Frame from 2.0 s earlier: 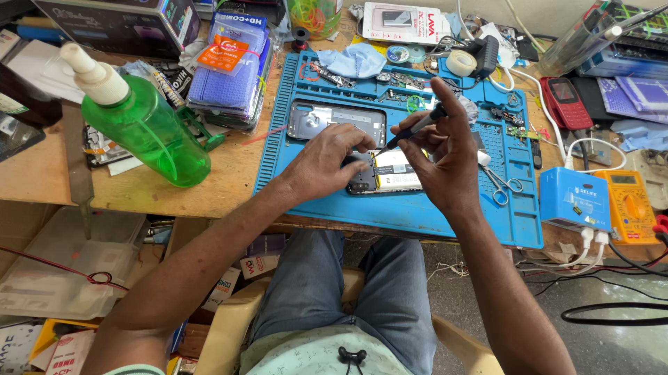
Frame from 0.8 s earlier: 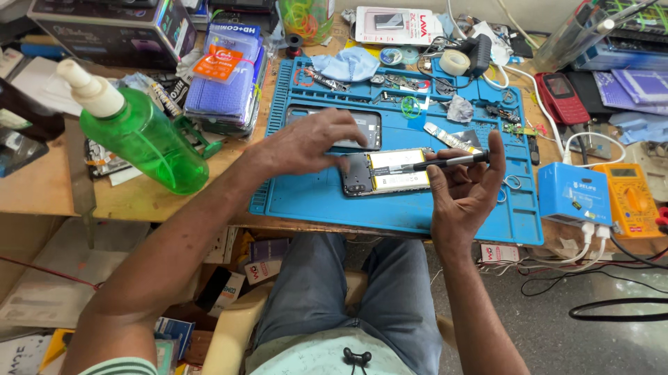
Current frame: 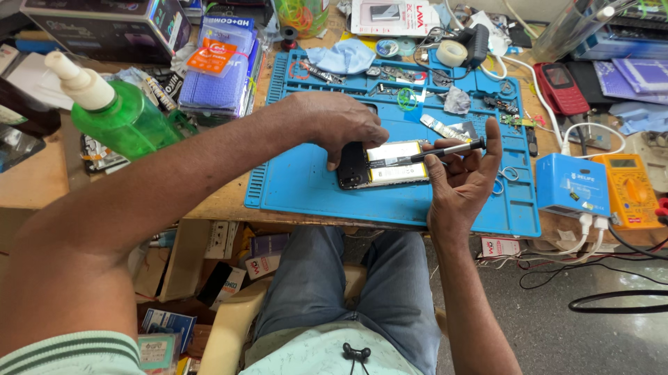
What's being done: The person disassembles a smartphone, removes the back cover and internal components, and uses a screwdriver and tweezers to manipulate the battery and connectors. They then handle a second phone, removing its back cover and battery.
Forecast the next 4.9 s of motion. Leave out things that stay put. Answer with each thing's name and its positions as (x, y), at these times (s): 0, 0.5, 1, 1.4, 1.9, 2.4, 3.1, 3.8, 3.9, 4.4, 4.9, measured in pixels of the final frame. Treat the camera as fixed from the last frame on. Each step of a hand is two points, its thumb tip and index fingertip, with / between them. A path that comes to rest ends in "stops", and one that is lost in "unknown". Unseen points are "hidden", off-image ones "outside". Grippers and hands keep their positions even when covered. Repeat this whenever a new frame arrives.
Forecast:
black and silver precision screwdriver: (443, 152) (438, 152) (436, 152) (436, 153) (440, 155) (435, 155) (451, 140) (351, 160) (353, 160) (360, 172) (385, 123)
small black plastic motherboard cover: (353, 167) (353, 168) (351, 168) (352, 167) (351, 130) (331, 121) stops
opened smartphone with exposed battery: (385, 165) (385, 165) (385, 165) (385, 165) (385, 165) (385, 165) (385, 168) (383, 177) stops
left hand: (328, 171)/(366, 148) (331, 170)/(364, 155) (329, 169)/(364, 160) (335, 167)/(362, 162) (330, 120)/(347, 119) (327, 111)/(336, 100) (353, 197)/(346, 141) (343, 196)/(334, 143) (343, 196)/(335, 143) (339, 196)/(335, 138) (341, 195)/(339, 137)
right hand: (427, 157)/(494, 121) (424, 155)/(487, 125) (422, 157)/(487, 121) (422, 158)/(486, 121) (427, 162)/(487, 124) (425, 160)/(485, 123) (445, 142)/(484, 104) (377, 165)/(329, 132) (376, 163)/(329, 132) (385, 170)/(335, 154) (379, 133)/(342, 100)

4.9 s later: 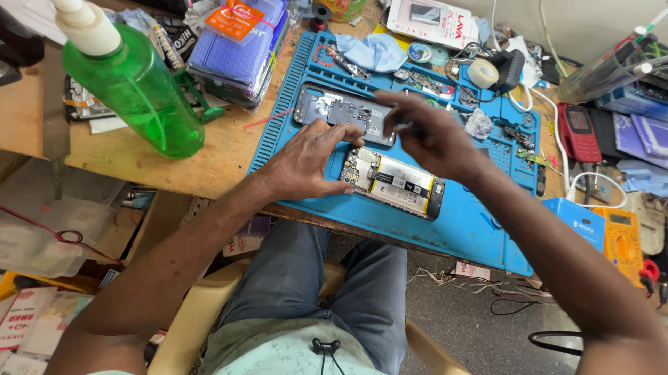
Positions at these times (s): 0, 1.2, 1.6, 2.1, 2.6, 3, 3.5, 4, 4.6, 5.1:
black and silver precision screwdriver: (413, 130) (377, 175) (370, 183) (366, 183) (369, 159) (363, 170) (360, 166) (363, 172) (430, 149) (526, 224)
left hand: (350, 193)/(362, 133) (347, 190)/(356, 136) (344, 190)/(354, 135) (343, 194)/(351, 136) (346, 194)/(354, 137) (347, 194)/(353, 162) (344, 198)/(352, 157) (345, 196)/(348, 161) (345, 196)/(351, 162) (397, 213)/(417, 172)
right hand: (403, 138)/(376, 96) (387, 183)/(367, 162) (395, 186)/(357, 167) (387, 184)/(350, 168) (392, 169)/(353, 144) (389, 175)/(351, 154) (376, 171)/(338, 153) (386, 174)/(347, 157) (418, 152)/(400, 122) (579, 199)/(549, 204)

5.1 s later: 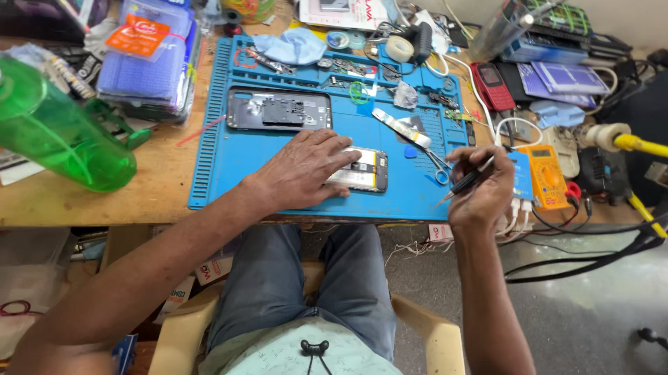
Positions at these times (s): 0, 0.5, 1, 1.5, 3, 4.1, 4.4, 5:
black and silver precision screwdriver: (467, 180) (460, 162) (437, 164) (428, 147) (428, 157) (402, 150) (404, 149) (410, 139)
left hand: (349, 196)/(360, 153) (352, 193)/(364, 157) (345, 185)/(352, 159) (343, 182)/(351, 157) (373, 197)/(369, 151) (377, 163)/(402, 108) (403, 156)/(429, 127) (400, 162)/(419, 107)
right hand: (505, 148)/(482, 158) (445, 163)/(467, 149) (422, 163)/(443, 150) (414, 149)/(430, 139) (409, 157)/(431, 144) (395, 148)/(410, 120) (389, 158)/(405, 114) (405, 142)/(409, 100)

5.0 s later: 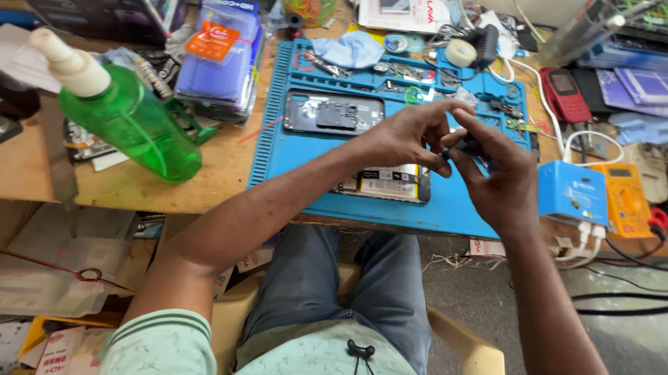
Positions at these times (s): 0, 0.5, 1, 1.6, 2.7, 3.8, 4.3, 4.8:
black and silver precision screwdriver: (455, 149) (446, 158) (437, 156) (441, 158) (454, 155) (483, 145) (456, 146) (454, 141)
left hand: (442, 171)/(464, 115) (425, 96)/(436, 50) (377, 21)/(375, 19) (429, 156)/(462, 106) (432, 137)/(441, 128) (381, 129)/(381, 115) (399, 188)/(408, 160) (404, 182)/(417, 154)
right hand: (449, 152)/(457, 109) (454, 148)/(458, 141) (428, 165)/(408, 144) (440, 152)/(441, 129) (435, 176)/(480, 123) (465, 155)/(530, 122) (444, 154)/(489, 115) (433, 150)/(469, 115)

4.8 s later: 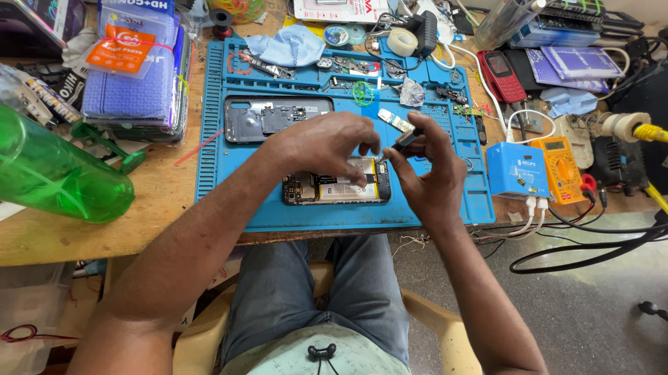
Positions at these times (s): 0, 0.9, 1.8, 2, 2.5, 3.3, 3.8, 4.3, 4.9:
left hand: (362, 186)/(371, 156) (398, 159)/(412, 99) (407, 158)/(424, 103) (396, 161)/(406, 107) (392, 164)/(397, 122) (368, 142)/(372, 136) (360, 169)/(366, 155) (360, 167)/(364, 161) (396, 153)/(403, 110)
right hand: (386, 151)/(415, 113) (398, 143)/(408, 102) (420, 133)/(426, 97) (402, 139)/(409, 105) (394, 145)/(407, 108) (393, 152)/(430, 97) (397, 151)/(434, 98) (386, 145)/(409, 107) (399, 136)/(407, 99)

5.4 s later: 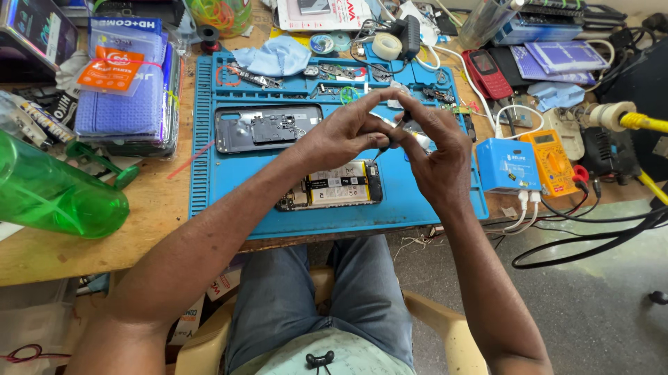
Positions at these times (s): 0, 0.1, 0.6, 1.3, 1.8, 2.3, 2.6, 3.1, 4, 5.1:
black and silver precision screwdriver: (389, 139) (394, 138) (393, 140) (398, 137) (396, 132) (402, 132) (416, 130) (418, 149) (414, 158) (395, 151)
left hand: (394, 140)/(404, 88) (392, 147)/(397, 97) (392, 146)/(404, 97) (395, 149)/(405, 102) (396, 152)/(404, 110) (369, 154)/(373, 150) (371, 159)/(373, 154) (374, 150)/(371, 148) (341, 122)/(344, 111) (395, 164)/(406, 120)
right hand: (394, 135)/(403, 96) (396, 134)/(405, 97) (397, 132)/(401, 96) (394, 138)/(400, 97) (384, 148)/(408, 94) (392, 144)/(427, 85) (404, 142)/(452, 91) (402, 160)/(447, 112) (401, 167)/(421, 121) (393, 149)/(406, 112)

